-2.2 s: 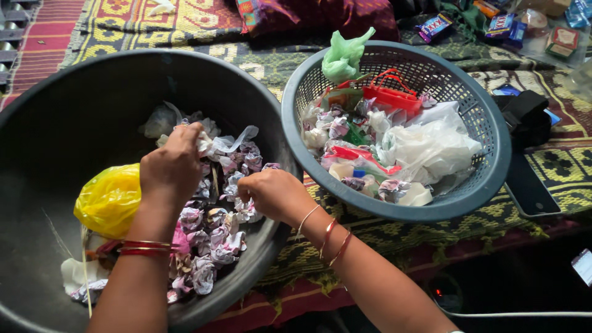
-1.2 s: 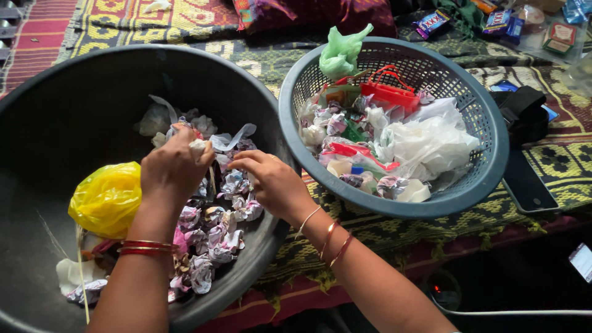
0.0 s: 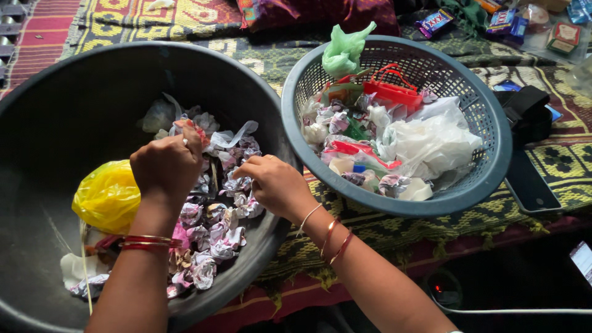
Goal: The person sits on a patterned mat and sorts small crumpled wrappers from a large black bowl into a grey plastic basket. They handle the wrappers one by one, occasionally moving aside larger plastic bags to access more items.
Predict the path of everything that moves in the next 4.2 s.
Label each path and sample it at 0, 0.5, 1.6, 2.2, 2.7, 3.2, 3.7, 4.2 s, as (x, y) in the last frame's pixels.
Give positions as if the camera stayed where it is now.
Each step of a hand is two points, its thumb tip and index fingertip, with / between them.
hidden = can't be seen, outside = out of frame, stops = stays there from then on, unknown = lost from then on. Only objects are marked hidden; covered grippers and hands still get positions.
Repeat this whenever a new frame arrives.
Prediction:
white crumpled tissue wad: (186, 142) (162, 129) (252, 152) (248, 161) (245, 157) (246, 156) (247, 161) hidden
left hand: (187, 123)/(185, 151) (180, 118)/(175, 139) (246, 182)/(249, 150) (250, 168)/(250, 149) (240, 157)/(244, 157) (246, 158)/(246, 156) (255, 163)/(243, 156) (255, 178)/(258, 139)
right hand: (256, 183)/(236, 177) (259, 186)/(239, 178) (267, 169)/(257, 120) (250, 180)/(254, 125) (246, 180)/(244, 138) (251, 171)/(247, 144) (259, 166)/(253, 160) (258, 161)/(254, 155)

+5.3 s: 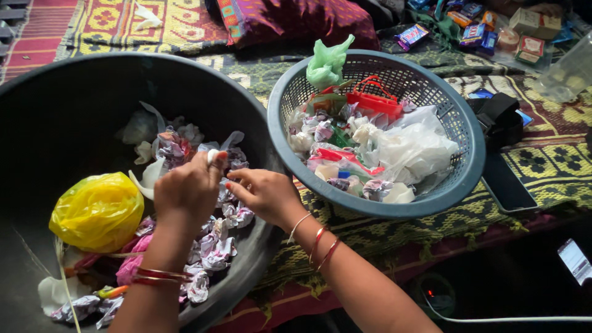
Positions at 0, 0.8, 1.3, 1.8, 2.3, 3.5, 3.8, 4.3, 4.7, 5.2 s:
white crumpled tissue wad: (214, 156) (338, 100) (331, 110) stops
translucent white plastic scrap: (228, 142) (228, 142) (221, 156) (198, 125) (231, 169) (228, 168) (228, 168) (232, 159) (236, 164) (234, 166)
left hand: (222, 160)/(208, 170) (215, 147)/(210, 135) (212, 184)/(209, 181) (206, 157)/(197, 155) (236, 175)/(233, 156) (230, 171)/(225, 161) (236, 178)/(232, 167) (230, 166)/(227, 156) (237, 175)/(235, 169) (234, 172)/(233, 159)
right hand: (230, 185)/(232, 177) (231, 193)/(233, 186) (231, 195)/(233, 187) (234, 185)/(235, 153) (246, 183)/(239, 170) (242, 179)/(239, 165) (242, 175)/(242, 167) (247, 178)/(242, 143) (248, 180)/(235, 145) (244, 184)/(234, 149)

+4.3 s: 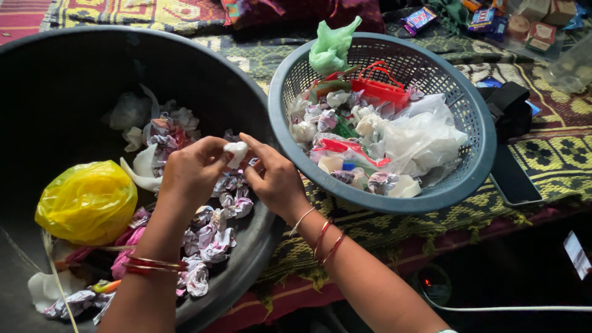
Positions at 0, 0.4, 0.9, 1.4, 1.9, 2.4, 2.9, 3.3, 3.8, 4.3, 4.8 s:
translucent white plastic scrap: (236, 153) (240, 158) (237, 161) (243, 160) (246, 160) (248, 159) (240, 144) (303, 147) hidden hidden hidden
left hand: (230, 157)/(226, 146) (236, 167)/(234, 161) (233, 164)/(232, 150) (238, 173)/(233, 155) (243, 186)/(240, 179) (243, 173)/(247, 153) (236, 152)/(235, 142) (285, 158)/(293, 139) (302, 149)/(303, 154) (209, 171)/(213, 169) (211, 171)/(215, 172)
right hand: (248, 170)/(243, 133) (248, 172)/(235, 135) (245, 176)/(234, 140) (247, 166)/(238, 147) (250, 172)/(245, 173) (249, 169)/(247, 169) (248, 171)/(247, 135) (246, 185)/(248, 164) (250, 183)/(249, 172) (252, 174)/(241, 157) (247, 175)/(236, 157)

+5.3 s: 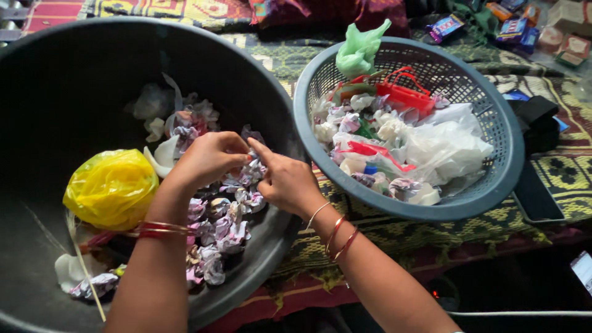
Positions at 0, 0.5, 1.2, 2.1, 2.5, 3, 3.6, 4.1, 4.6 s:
white crumpled wrapper with blue markings: (252, 157) (256, 165) (262, 165) (250, 157) (314, 156) (409, 155) stops
crumpled white and purple wrapper: hidden hidden hidden hidden hidden hidden (240, 162) (254, 158) (268, 164)
left hand: (248, 160)/(248, 156) (248, 165)/(249, 161) (258, 163)/(249, 164) (254, 152)/(240, 149) (262, 117)/(262, 98) (244, 175)/(243, 170) (229, 165)/(231, 160) (242, 154)/(252, 147) (244, 146)/(248, 140)
right hand: (265, 180)/(250, 138) (261, 176)/(252, 148) (264, 171)/(258, 159) (253, 175)/(263, 129) (253, 173)/(254, 163) (277, 162)/(264, 137) (261, 165)/(255, 147) (258, 168)/(252, 134) (278, 164)/(263, 161)

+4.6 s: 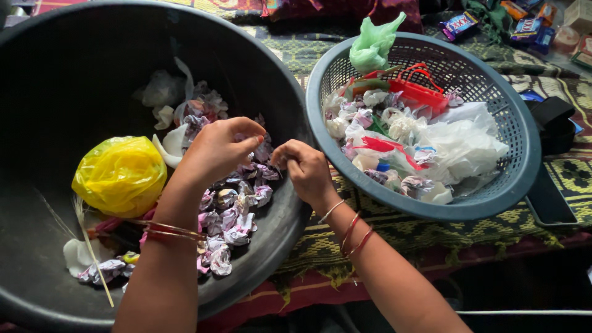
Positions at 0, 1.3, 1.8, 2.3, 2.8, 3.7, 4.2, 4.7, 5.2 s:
crumpled white and purple wrapper: (280, 159) (291, 106) (278, 138) (278, 138) (278, 138) hidden hidden hidden hidden
short dry straw piece: hidden hidden hidden hidden (244, 114) (311, 83) stops
left hand: (258, 140)/(262, 134) (270, 131)/(266, 108) (226, 160)/(225, 159) (227, 157)/(219, 151) (226, 139)/(225, 133) (241, 145)/(245, 139) (244, 169)/(238, 159) (262, 149)/(254, 139) (265, 149)/(262, 139)
right hand: (291, 160)/(276, 156) (281, 161)/(277, 133) (279, 165)/(271, 154) (277, 166)/(270, 157) (274, 165)/(268, 156) (282, 157)/(272, 135) (283, 159)/(269, 139) (278, 163)/(269, 122) (271, 157)/(274, 117)

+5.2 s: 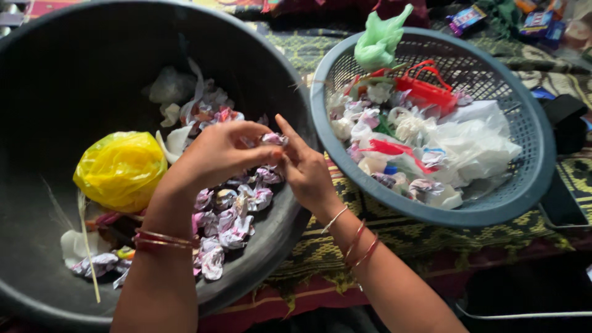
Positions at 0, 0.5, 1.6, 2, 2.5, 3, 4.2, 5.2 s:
crumpled white and pink wrapper: (273, 140) (280, 132) (284, 155) (292, 140) (395, 130) hidden hidden hidden
left hand: (272, 147)/(269, 137) (283, 141)/(273, 130) (249, 144)/(250, 139) (252, 171)/(256, 154) (245, 165)/(249, 160) (244, 168)/(247, 162) (293, 140)/(292, 134) (253, 157)/(246, 154)
right hand: (277, 155)/(281, 115) (290, 144)/(281, 122) (286, 155)/(274, 146) (301, 142)/(291, 125) (440, 122)/(388, 108) (351, 132)/(331, 120) (277, 167)/(298, 115) (370, 143)/(343, 154)

